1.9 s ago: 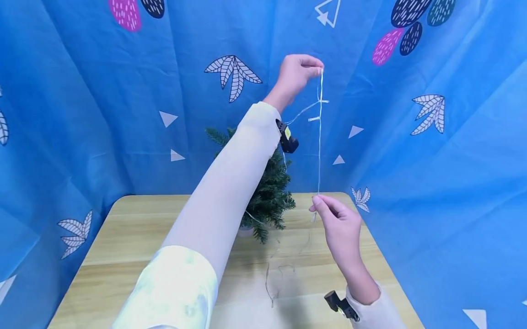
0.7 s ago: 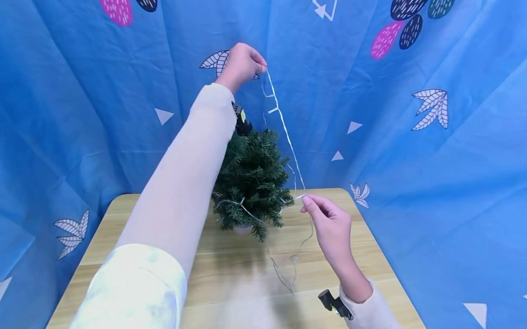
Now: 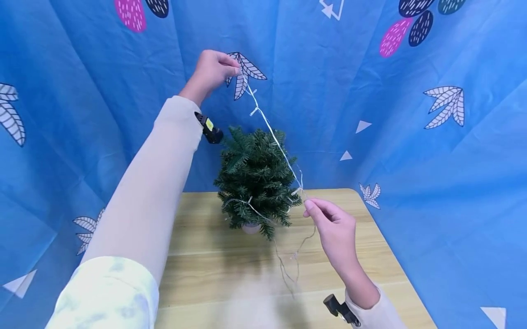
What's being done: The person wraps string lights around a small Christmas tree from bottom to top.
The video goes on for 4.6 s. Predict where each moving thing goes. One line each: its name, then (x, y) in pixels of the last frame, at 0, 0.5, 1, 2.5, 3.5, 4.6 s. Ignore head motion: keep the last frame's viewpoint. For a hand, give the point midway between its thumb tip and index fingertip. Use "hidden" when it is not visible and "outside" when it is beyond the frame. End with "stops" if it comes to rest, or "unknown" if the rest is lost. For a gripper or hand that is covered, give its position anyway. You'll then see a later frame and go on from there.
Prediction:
white string lights: (290, 167) (286, 167) (277, 169) (252, 185) (259, 181) (247, 192)
left hand: (236, 66) (224, 67) (207, 72) (185, 116) (202, 81) (183, 123)
right hand: (303, 204) (305, 205) (301, 214) (287, 231) (286, 229) (289, 234)

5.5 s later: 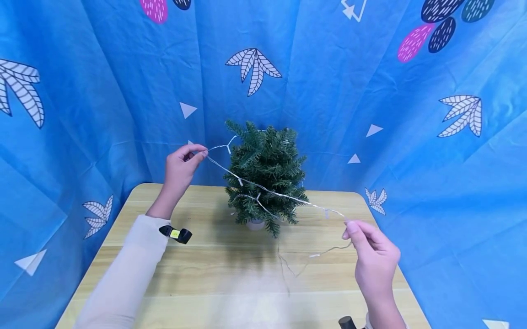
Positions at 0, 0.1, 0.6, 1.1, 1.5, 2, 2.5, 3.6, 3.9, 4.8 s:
white string lights: (268, 190) (269, 190) (271, 193) (274, 192) (268, 200) (257, 190) (258, 191) (282, 194) (291, 182) (294, 178)
left hand: (202, 151) (204, 155) (216, 170) (220, 172) (232, 182) (296, 208) (297, 214) (259, 173) (266, 153) (290, 127)
right hand: (344, 226) (350, 226) (367, 223) (376, 217) (350, 219) (316, 220) (307, 226) (329, 242) (338, 246) (351, 243)

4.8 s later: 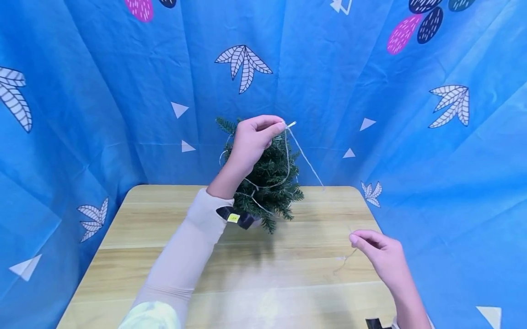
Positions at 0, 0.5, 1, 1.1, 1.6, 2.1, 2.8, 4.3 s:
white string lights: (287, 175) (291, 174) (293, 175) (294, 175) (295, 180) (291, 182) (272, 187) (290, 185)
left hand: (281, 123) (296, 124) (294, 134) (294, 134) (285, 132) (297, 153) (330, 197) (288, 103)
right hand: (347, 237) (349, 237) (347, 238) (348, 238) (346, 237) (341, 225) (329, 209) (307, 219)

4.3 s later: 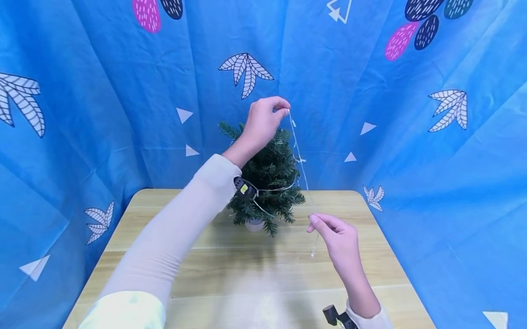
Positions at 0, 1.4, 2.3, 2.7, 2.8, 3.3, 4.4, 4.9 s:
white string lights: (290, 186) (258, 185) (256, 187) (257, 187) (261, 186) (264, 179) (256, 181) (250, 181)
left hand: (288, 108) (214, 110) (211, 125) (221, 138) (223, 139) (228, 147) (269, 195) (271, 199)
right hand: (307, 220) (282, 224) (283, 230) (289, 232) (295, 231) (313, 227) (303, 226) (308, 221)

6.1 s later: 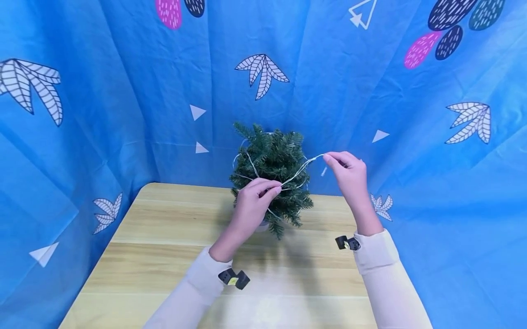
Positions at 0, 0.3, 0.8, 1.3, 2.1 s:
white string lights: (284, 184) (289, 182) (292, 177) (267, 175) (267, 177)
left hand: (279, 186) (285, 183) (289, 177) (292, 177) (293, 178)
right hand: (322, 155) (319, 149) (313, 141) (308, 141) (300, 148)

